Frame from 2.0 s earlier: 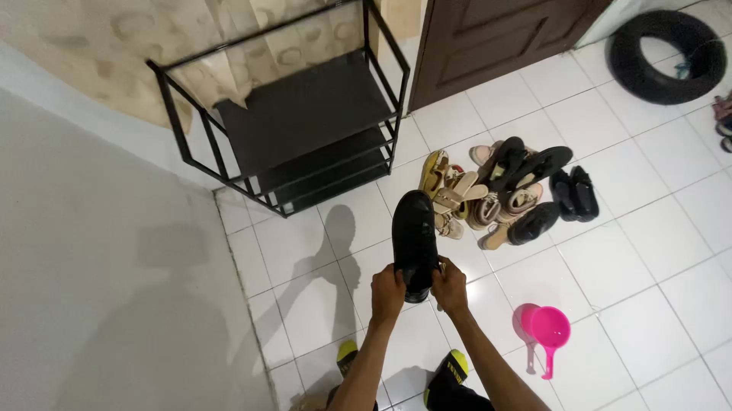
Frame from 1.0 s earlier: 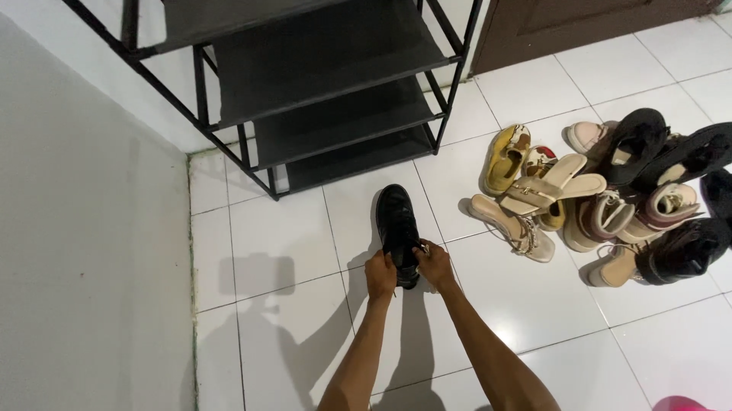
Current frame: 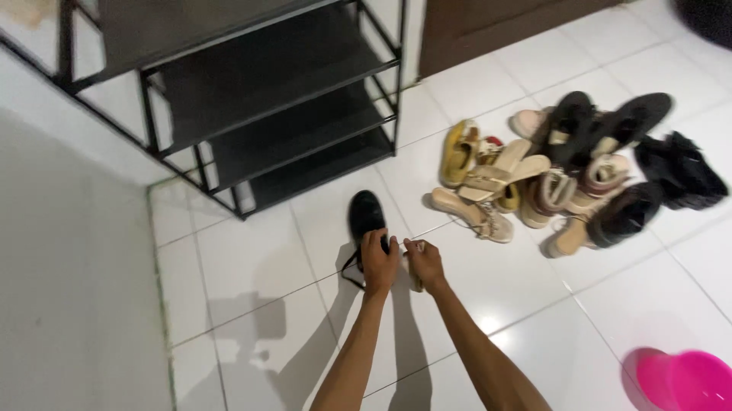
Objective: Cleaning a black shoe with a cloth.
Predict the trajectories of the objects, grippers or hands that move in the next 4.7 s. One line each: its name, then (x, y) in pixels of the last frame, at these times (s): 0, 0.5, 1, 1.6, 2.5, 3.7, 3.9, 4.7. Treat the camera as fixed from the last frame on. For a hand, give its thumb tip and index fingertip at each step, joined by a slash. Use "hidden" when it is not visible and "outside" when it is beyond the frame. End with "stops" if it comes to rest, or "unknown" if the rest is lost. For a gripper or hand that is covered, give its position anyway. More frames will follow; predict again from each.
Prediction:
black lace-up shoe: (367, 226) (425, 222) stops
black lace-up shoe: (624, 213) (624, 213) (624, 213) (624, 213) (638, 254) outside outside outside
folded beige cloth: (416, 274) (512, 300) (579, 318) (572, 299) (584, 304) outside outside outside
left hand: (392, 237)/(386, 229) (508, 282)/(508, 268) (585, 280)/(569, 288) (605, 265)/(579, 265) (596, 255)/(582, 264) outside outside outside
right hand: (404, 238)/(406, 245) (527, 280)/(517, 272) (686, 365)/(674, 358) (679, 311)/(668, 311) (623, 291)/(615, 293) outside outside outside

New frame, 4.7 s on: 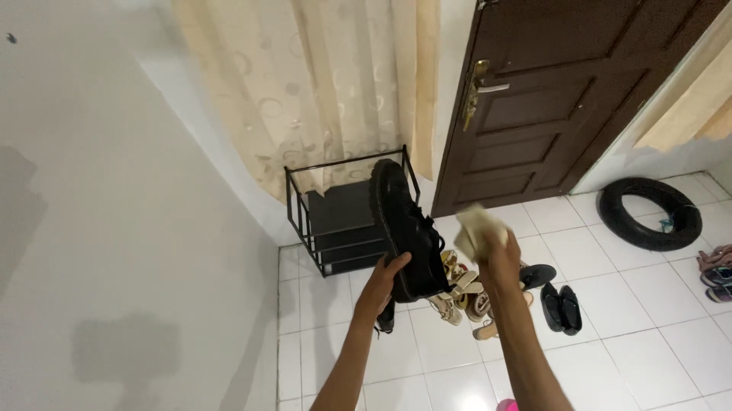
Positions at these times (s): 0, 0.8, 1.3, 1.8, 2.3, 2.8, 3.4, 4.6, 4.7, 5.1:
black lace-up shoe: (406, 234) (436, 211) (477, 255) (464, 233) (470, 254) (448, 224) (461, 246) (455, 233) (455, 234) (464, 233)
folded beige cloth: (478, 233) (444, 236) (558, 235) (471, 256) (524, 298) (471, 260) (497, 233) (481, 294) (482, 299) (479, 302)
left hand: (418, 247)/(403, 247) (422, 235)/(426, 224) (461, 252)/(461, 243) (446, 251)/(459, 245) (447, 256)/(449, 245) (441, 242)/(442, 234) (456, 248)/(447, 242) (475, 271)/(462, 256) (474, 270)/(460, 255) (484, 279)/(461, 247)
right hand: (482, 228)/(491, 223) (440, 268)/(428, 236) (566, 239)/(580, 215) (461, 289)/(448, 259) (541, 302)/(540, 287) (466, 300)/(456, 264) (503, 255)/(503, 230) (493, 292)/(504, 271) (493, 299)/(498, 282) (485, 300)/(484, 288)

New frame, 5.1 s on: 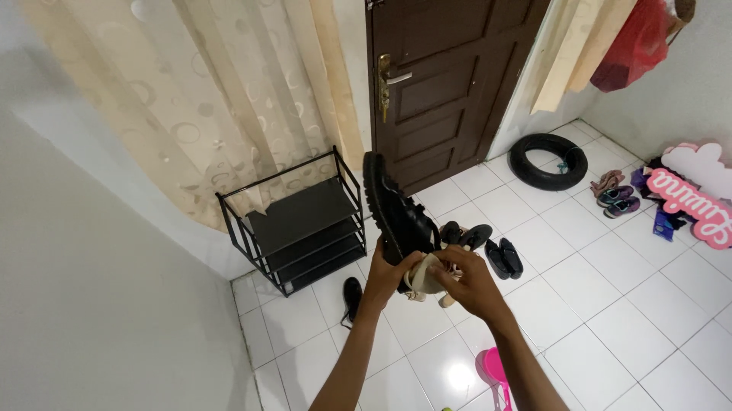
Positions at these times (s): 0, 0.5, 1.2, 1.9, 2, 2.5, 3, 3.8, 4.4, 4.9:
black lace-up shoe: (397, 217) (402, 220) (392, 211) (401, 206) (397, 208) (391, 223) (380, 212) (375, 230) (377, 218) (395, 231)
folded beige cloth: (426, 274) (428, 272) (421, 238) (416, 226) (416, 236) (474, 259) (406, 274) (428, 260) (405, 266) (428, 287)
left hand: (424, 252)/(399, 231) (405, 236)/(394, 228) (392, 224)/(385, 223) (397, 238)/(396, 228) (389, 236)/(393, 227) (376, 233)/(376, 228) (390, 241)/(368, 225) (366, 239)/(373, 229) (379, 234)/(359, 230) (388, 237)/(377, 231)
right hand: (430, 270)/(427, 261) (436, 269)/(442, 262) (425, 258)/(407, 244) (416, 243)/(410, 219) (415, 253)/(407, 232) (485, 270)/(483, 262) (418, 284)/(398, 270) (427, 285)/(416, 289) (413, 281)/(400, 267) (438, 298)/(427, 287)

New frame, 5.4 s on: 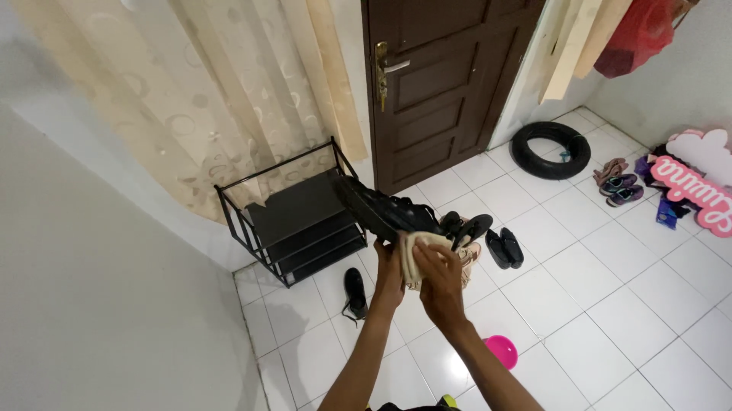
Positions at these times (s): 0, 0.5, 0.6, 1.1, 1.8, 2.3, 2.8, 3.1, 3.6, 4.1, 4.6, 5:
black lace-up shoe: (385, 215) (384, 224) (391, 227) (425, 261) (427, 256) (419, 251) (426, 277) (428, 276) (429, 282) (429, 284) (424, 269) (436, 268)
folded beige cloth: (421, 256) (449, 277) (470, 260) (420, 199) (470, 178) (456, 212) (451, 206) (448, 221) (458, 208) (464, 216) (443, 254) (453, 202)
left hand: (416, 235)/(392, 232) (387, 216)/(369, 221) (392, 222)/(370, 224) (434, 248)/(413, 233) (430, 262)/(421, 241) (418, 247)/(418, 234) (426, 271)/(430, 260) (428, 271)/(434, 260) (432, 280)/(437, 262) (429, 275)/(436, 263) (423, 264)/(428, 252) (434, 259)/(437, 244)
right hand: (425, 264)/(411, 249) (461, 284)/(453, 275) (479, 271)/(472, 264) (421, 216)/(405, 197) (476, 191)/(470, 178) (469, 220)/(462, 205) (468, 222)/(452, 200) (452, 230)/(432, 223) (468, 219)/(458, 201) (475, 225)/(462, 216) (457, 264)/(444, 251) (462, 221)/(453, 194)

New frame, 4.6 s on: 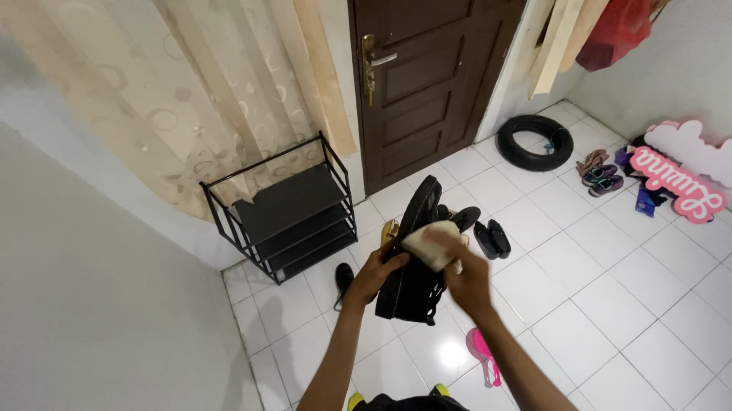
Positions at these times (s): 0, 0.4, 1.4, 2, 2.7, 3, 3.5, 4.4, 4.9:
black lace-up shoe: (414, 258) (426, 257) (428, 240) (410, 240) (409, 239) (406, 242) (411, 238) (437, 236) (438, 241)
folded beige cloth: (432, 243) (442, 191) (453, 178) (457, 260) (433, 234) (465, 223) (434, 246) (478, 205) (493, 212)
left hand: (413, 253)/(417, 241) (424, 247)/(426, 233) (405, 241)/(415, 238) (381, 205)/(408, 216) (385, 207)/(412, 209) (372, 212)/(402, 214) (385, 195)/(387, 200) (412, 203)/(402, 204) (419, 210)/(421, 222)
right hand: (447, 252)/(434, 240) (451, 209)/(442, 183) (467, 196)/(458, 187) (461, 261)/(441, 248) (436, 252)/(422, 232) (473, 225)/(465, 222) (439, 263)/(427, 239) (477, 207)/(468, 205) (506, 210)/(503, 196)

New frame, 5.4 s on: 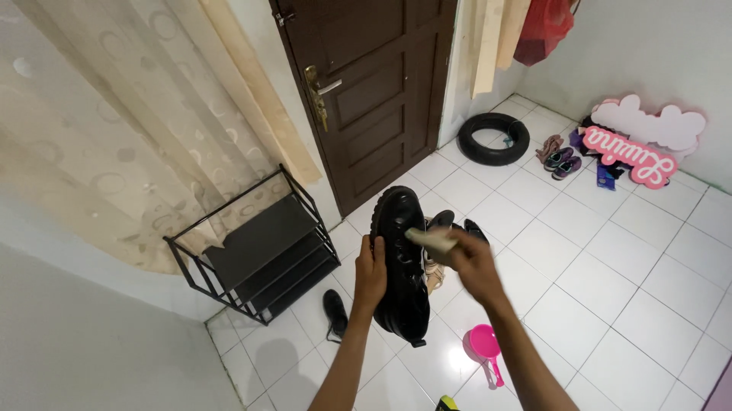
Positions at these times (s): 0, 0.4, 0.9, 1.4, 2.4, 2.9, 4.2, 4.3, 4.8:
black lace-up shoe: (400, 264) (409, 273) (402, 267) (403, 270) (406, 267) (387, 252) (385, 239) (394, 242) (388, 237)
folded beige cloth: (431, 240) (415, 205) (429, 208) (450, 209) (420, 215) (415, 267) (454, 257) (433, 230) (430, 286)
left hand: (375, 235)/(386, 247) (385, 235)/(393, 243) (378, 241)/(386, 251) (381, 240)/(387, 253) (359, 257)/(374, 253) (366, 232)/(358, 209) (363, 215)/(343, 213) (380, 220)/(356, 214) (376, 219)/(349, 210)
right hand: (448, 251)/(436, 233) (415, 224)/(404, 200) (437, 228)/(425, 207) (456, 221)/(450, 197) (424, 224)/(415, 203) (418, 291)/(394, 276) (467, 263)/(463, 245) (442, 242)/(437, 221) (431, 303)/(410, 289)

